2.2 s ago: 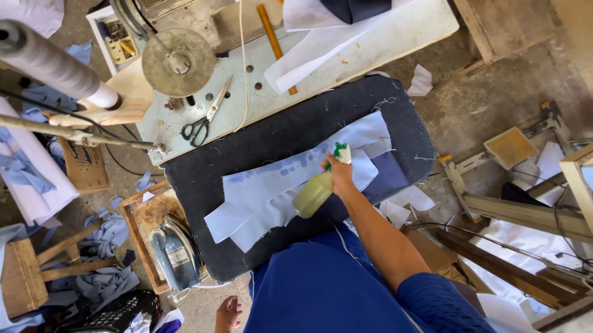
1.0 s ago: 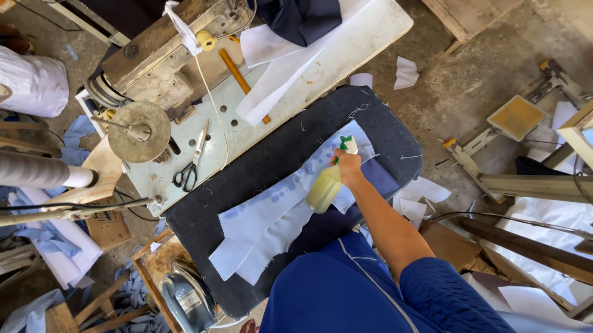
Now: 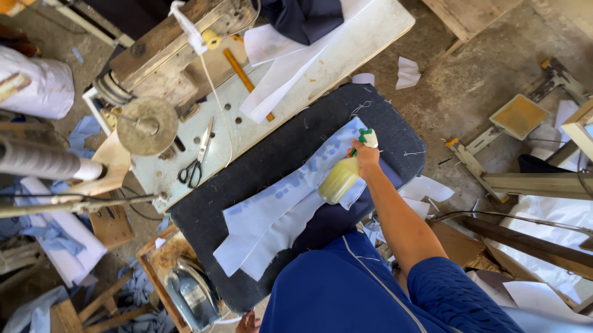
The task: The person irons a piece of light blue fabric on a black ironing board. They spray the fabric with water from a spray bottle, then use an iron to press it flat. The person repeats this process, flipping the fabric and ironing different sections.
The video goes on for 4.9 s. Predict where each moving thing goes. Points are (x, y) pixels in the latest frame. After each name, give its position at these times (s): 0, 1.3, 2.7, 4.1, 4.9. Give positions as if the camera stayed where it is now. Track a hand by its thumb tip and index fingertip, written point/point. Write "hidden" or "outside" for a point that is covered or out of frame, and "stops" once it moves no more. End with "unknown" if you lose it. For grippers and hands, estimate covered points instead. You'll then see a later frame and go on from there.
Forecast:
spray bottle with green nozzle: (342, 176) (271, 253) (254, 259) (211, 135) (203, 138)
left hand: (253, 304)/(253, 307) outside outside outside outside
right hand: (351, 138)/(353, 144) (255, 219)/(258, 221) (235, 228)/(240, 225) (207, 126)/(203, 107) (252, 212)/(239, 201)

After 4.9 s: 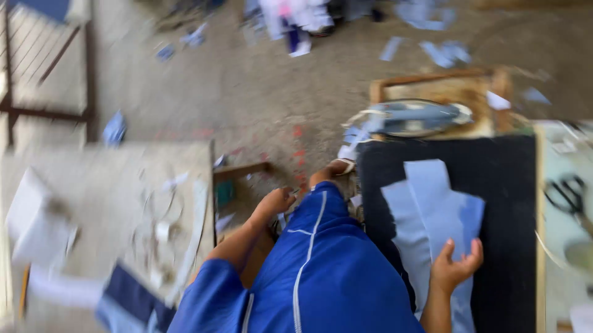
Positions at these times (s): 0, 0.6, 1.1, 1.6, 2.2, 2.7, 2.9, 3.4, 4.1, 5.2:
clothes iron: (417, 118) (414, 125) (432, 123) (474, 201) (478, 229) (476, 235) (475, 227) (474, 248) (476, 260) (463, 252)
light blue fabric piece with navy panel: (435, 236) (435, 236) (435, 236) (435, 236) (425, 286) (432, 293) (434, 291) (438, 295) (442, 300) (449, 311)
left hand: (295, 196)/(294, 193) (429, 131)/(434, 106) (444, 143)/(454, 123) (472, 229)/(484, 219) (470, 257)/(479, 247) (472, 267)/(481, 253) (468, 258)/(478, 244) (470, 279)/(476, 262) (472, 294)/(481, 276) (448, 276)/(467, 270)
right hand: (453, 243)/(477, 242) (430, 283)/(441, 290) (422, 279)/(433, 287) (457, 276)/(473, 280) (446, 298)/(449, 300) (458, 283)/(457, 283) (460, 281)/(454, 280) (462, 297)/(456, 295) (458, 303)/(460, 301) (467, 315)/(463, 313)

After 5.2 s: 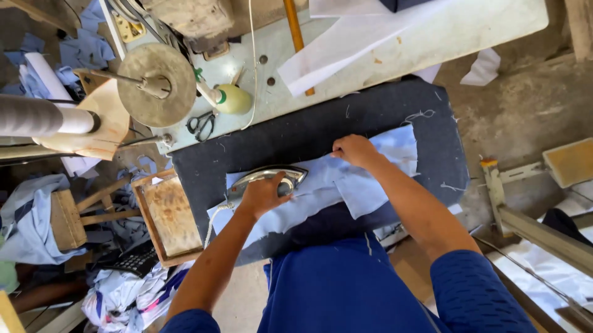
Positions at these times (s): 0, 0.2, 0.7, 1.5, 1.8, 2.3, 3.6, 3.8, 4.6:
clothes iron: (267, 184) (275, 180) (289, 172) (320, 159) (340, 151) (373, 136) (363, 143) (384, 129) (315, 159)
left hand: (290, 194)/(285, 173) (298, 187)/(291, 166) (312, 181)/(306, 160) (346, 166)/(337, 146) (368, 160)/(359, 139) (404, 145)/(393, 124) (389, 151)/(377, 132) (413, 139)/(400, 119) (340, 165)/(325, 146)
right hand: (334, 153)/(335, 153) (334, 153)/(337, 151) (359, 145)/(361, 142) (405, 125)/(404, 122) (403, 122)/(405, 122) (438, 128)/(442, 121) (410, 151)/(416, 148) stops

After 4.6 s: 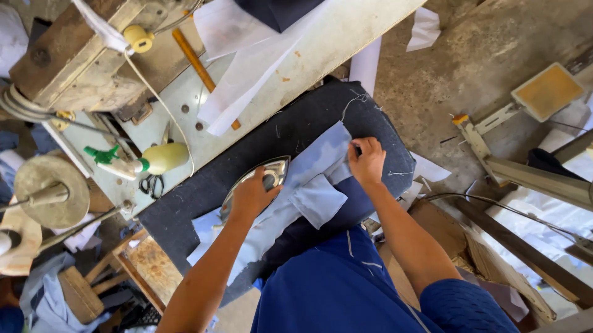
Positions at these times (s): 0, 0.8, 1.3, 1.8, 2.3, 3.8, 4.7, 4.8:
clothes iron: (257, 188) (290, 164) (308, 146) (247, 198) (242, 202) (186, 245) (220, 219) (233, 210)
left hand: (281, 187)/(265, 171) (317, 163)/(304, 148) (336, 145)/(324, 131) (269, 205)/(260, 184) (267, 203)/(254, 184) (204, 244)/(194, 228) (239, 223)/(233, 206) (252, 214)/(246, 197)
right hand: (351, 146)/(354, 144) (347, 129)/(345, 120) (354, 126)/(351, 117) (345, 135)/(336, 123) (439, 128)/(421, 129) (301, 225)/(309, 206) (272, 217)/(272, 198) (274, 214)/(273, 195)

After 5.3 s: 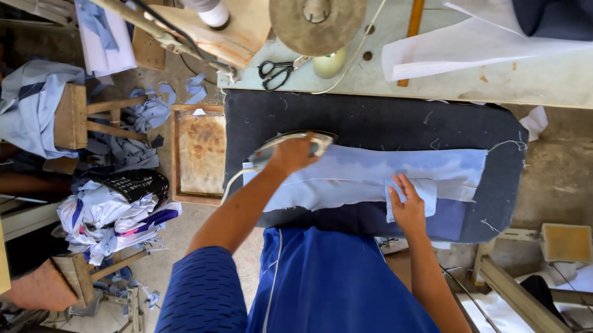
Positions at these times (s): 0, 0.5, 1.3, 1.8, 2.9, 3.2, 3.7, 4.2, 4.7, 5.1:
clothes iron: (292, 151) (246, 153) (222, 184) (245, 146) (192, 176) (202, 183) stops
light blue fabric piece with navy panel: (366, 180) (366, 180) (366, 180) (366, 180) (366, 180) (366, 180) (356, 181) (358, 182) (376, 154) (384, 134)
left hand: (317, 159)/(311, 138) (275, 153)/(263, 136) (254, 177)/(238, 162) (276, 131)/(257, 122) (204, 144)/(200, 146) (188, 150)/(193, 147) (285, 144)/(293, 130) (281, 145)/(282, 144) (245, 185)/(245, 174) (275, 307)/(260, 308)
right hand: (390, 190)/(401, 175) (367, 196)/(375, 180) (362, 196)/(369, 180) (369, 200)/(379, 186) (334, 206)/(342, 190) (352, 181)/(358, 166) (462, 164)/(472, 154) (471, 166)/(475, 159) (545, 205)/(554, 203) (485, 253)/(503, 241)

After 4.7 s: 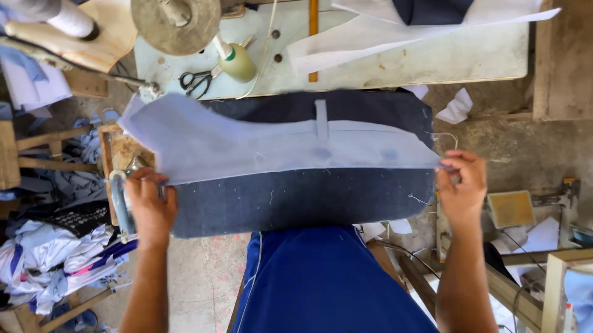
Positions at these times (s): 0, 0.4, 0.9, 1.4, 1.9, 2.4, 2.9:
light blue fabric piece with navy panel: (292, 143) (298, 124) (298, 124) (297, 124) (239, 143) (270, 138) (289, 159)
left hand: (161, 191)/(157, 180) (229, 316)/(213, 320) (196, 188)/(185, 176) (194, 110)/(185, 105) (143, 166)/(141, 160) (150, 173)/(144, 165) (184, 189)/(185, 188)
right hand: (439, 166)/(443, 162) (417, 223)/(431, 209) (359, 181)/(365, 167) (381, 269)/(392, 262) (315, 195)/(324, 190) (353, 157)/(360, 161) (364, 214)/(368, 217)

